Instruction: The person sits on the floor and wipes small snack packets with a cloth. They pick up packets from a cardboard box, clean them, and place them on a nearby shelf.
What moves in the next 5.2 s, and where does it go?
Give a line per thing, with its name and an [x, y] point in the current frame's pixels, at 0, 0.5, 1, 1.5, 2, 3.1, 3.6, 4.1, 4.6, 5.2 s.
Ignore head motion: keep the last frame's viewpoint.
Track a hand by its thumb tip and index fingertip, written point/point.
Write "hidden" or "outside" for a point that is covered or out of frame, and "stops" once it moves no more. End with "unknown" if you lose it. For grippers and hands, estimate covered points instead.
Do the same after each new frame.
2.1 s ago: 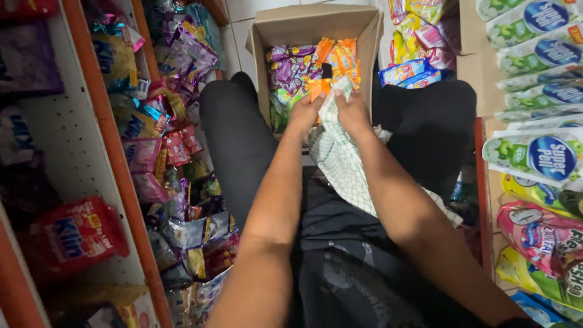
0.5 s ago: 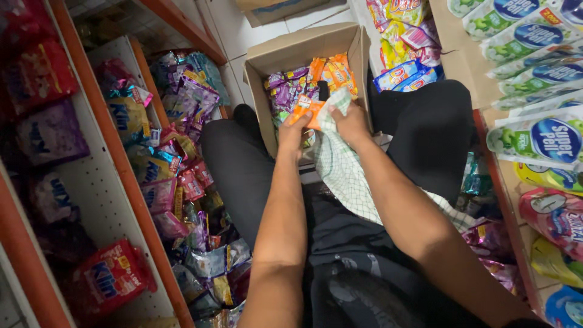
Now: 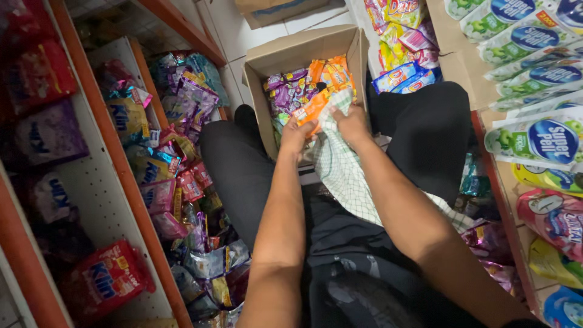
orange Jelita packet: [312, 109] [314, 107] [311, 101] [317, 108] [322, 115] hidden [298, 116] [301, 117] [303, 118] [292, 115]
white and green checked cloth: [346, 167] [347, 167] [347, 181] [347, 173] [348, 170] [347, 185] [347, 184] [347, 186] [346, 184] [353, 181]
left hand: [314, 122]/[311, 113] [313, 115]/[319, 113] [311, 116]/[317, 119] [320, 120]/[329, 124] [307, 114]/[321, 115] [291, 107]/[312, 105] [278, 108]/[306, 97] [281, 109]/[306, 101] [278, 109]/[309, 99] [266, 110]/[296, 96]
right hand: [332, 108]/[334, 113] [333, 106]/[339, 105] [313, 121]/[314, 105] [327, 108]/[330, 105] [341, 94]/[336, 101] [303, 133]/[302, 110] [305, 131]/[304, 110] [301, 136]/[300, 113] [309, 125]/[309, 108] [295, 148]/[298, 120]

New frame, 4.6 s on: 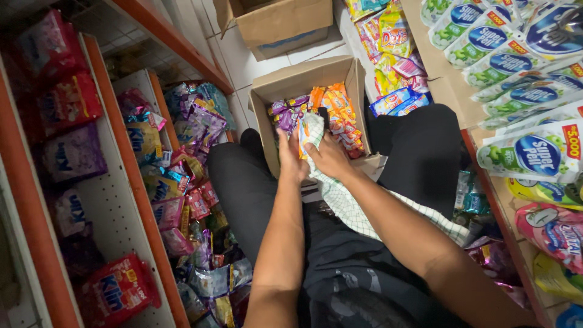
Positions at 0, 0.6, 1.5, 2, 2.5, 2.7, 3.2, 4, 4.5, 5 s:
orange Jelita packet: [302, 138] [291, 136] [279, 132] [300, 134] [307, 135] [308, 133] [309, 135] [301, 128] [301, 131] [301, 135]
white and green checked cloth: [344, 200] [350, 197] [353, 182] [345, 203] [345, 202] [344, 202] [346, 189] [341, 200] [339, 199] [340, 195]
left hand: [278, 130]/[307, 121] [267, 132]/[295, 119] [250, 135]/[279, 119] [276, 128]/[302, 119] [290, 130]/[318, 123] [296, 130]/[316, 126] [298, 130]/[304, 123] [293, 124]/[311, 121] [307, 128]/[320, 128] [295, 126]/[296, 119]
right hand: [307, 145]/[307, 129] [294, 166]/[297, 141] [285, 179]/[286, 150] [303, 154]/[304, 134] [306, 154]/[310, 131] [312, 149]/[313, 135] [329, 129]/[327, 123] [304, 153]/[306, 131] [313, 142]/[320, 125] [322, 142]/[324, 152]

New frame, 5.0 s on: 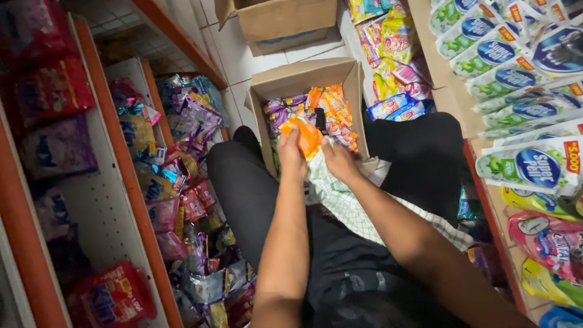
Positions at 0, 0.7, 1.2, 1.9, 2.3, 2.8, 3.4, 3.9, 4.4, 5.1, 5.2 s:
orange Jelita packet: [302, 136] [303, 133] [303, 132] [297, 137] [299, 142] [299, 139] [283, 138] [287, 138] [289, 142] [294, 145] [295, 146]
white and green checked cloth: [342, 199] [346, 205] [344, 210] stops
black handheld barcode scanner: [320, 119] [320, 119] [320, 119] [320, 119] [308, 121] [302, 133] [308, 135] [319, 126] [303, 134] [308, 127] [308, 129]
left hand: [296, 127]/[297, 119] [300, 125]/[300, 122] [301, 124]/[300, 122] [291, 130]/[292, 130] [295, 136]/[298, 139] [296, 133]/[298, 135] [277, 128]/[277, 128] [275, 126]/[278, 122] [279, 129]/[283, 127] [282, 130]/[288, 129] [283, 130]/[288, 129]
right hand: [323, 143]/[323, 153] [315, 179]/[316, 168] [315, 185]/[314, 185] [318, 132]/[320, 131] [314, 130]/[307, 126] [312, 141]/[314, 131] [317, 142]/[322, 130] [326, 144]/[326, 147] [308, 145]/[315, 151] [314, 136]/[319, 146] [314, 136]/[318, 148]

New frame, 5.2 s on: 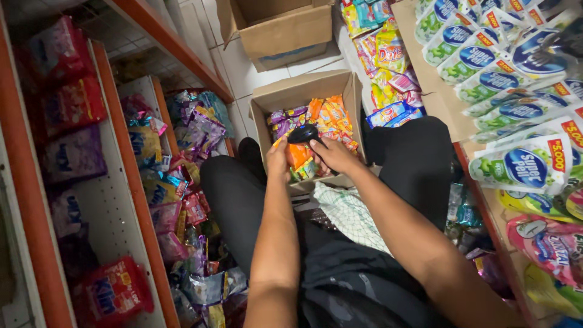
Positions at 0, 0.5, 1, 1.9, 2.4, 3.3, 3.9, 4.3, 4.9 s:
orange Jelita packet: [295, 153] [298, 153] [297, 150] [278, 144] [223, 153] outside hidden hidden hidden
left hand: [284, 138]/[288, 137] [285, 137]/[290, 136] [286, 135]/[290, 135] [262, 140]/[270, 136] [203, 172]/[210, 155] outside unknown
right hand: [312, 143]/[317, 154] [314, 141]/[316, 155] [314, 138]/[316, 145] [311, 163]/[312, 157] [231, 168]/[223, 154] outside unknown

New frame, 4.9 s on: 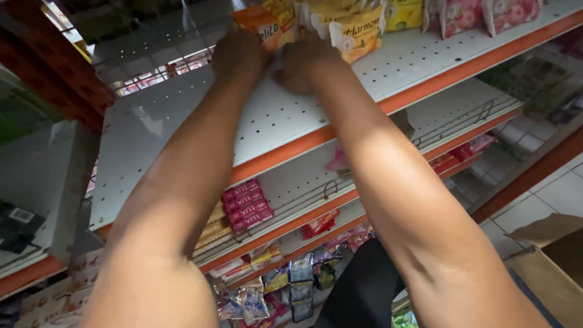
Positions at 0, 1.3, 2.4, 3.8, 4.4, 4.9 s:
left hand: [269, 58]/[252, 49] outside outside outside outside outside
right hand: [275, 78]/[292, 59] outside outside outside outside outside

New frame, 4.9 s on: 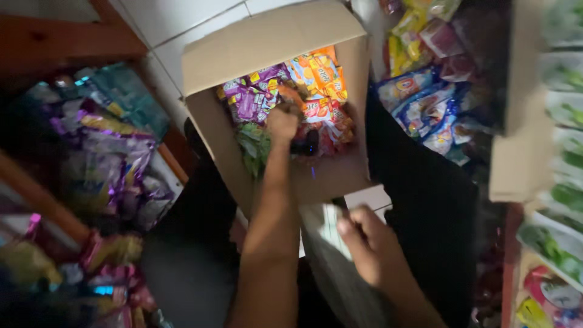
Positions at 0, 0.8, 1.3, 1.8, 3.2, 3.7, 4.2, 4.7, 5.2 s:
white and green checked cloth: [332, 260] outside outside [374, 323] outside stops
orange Jelita packet: [291, 96] outside [330, 279] [331, 268] [332, 281] [339, 290] [336, 294] [332, 295] [331, 294]
left hand: [294, 103]/[292, 103] [298, 272]/[298, 289] [299, 242]/[297, 224] [313, 239]/[315, 223] [314, 239]/[314, 222] [326, 251]/[324, 231] [329, 250]/[326, 234] stops
right hand: [344, 224]/[347, 232] [347, 289]/[336, 273] [340, 246]/[332, 222] [354, 224]/[352, 210] [349, 234]/[343, 222] [345, 232]/[340, 218] [348, 232]/[346, 218] [336, 236]/[342, 224] [332, 243]/[332, 224]

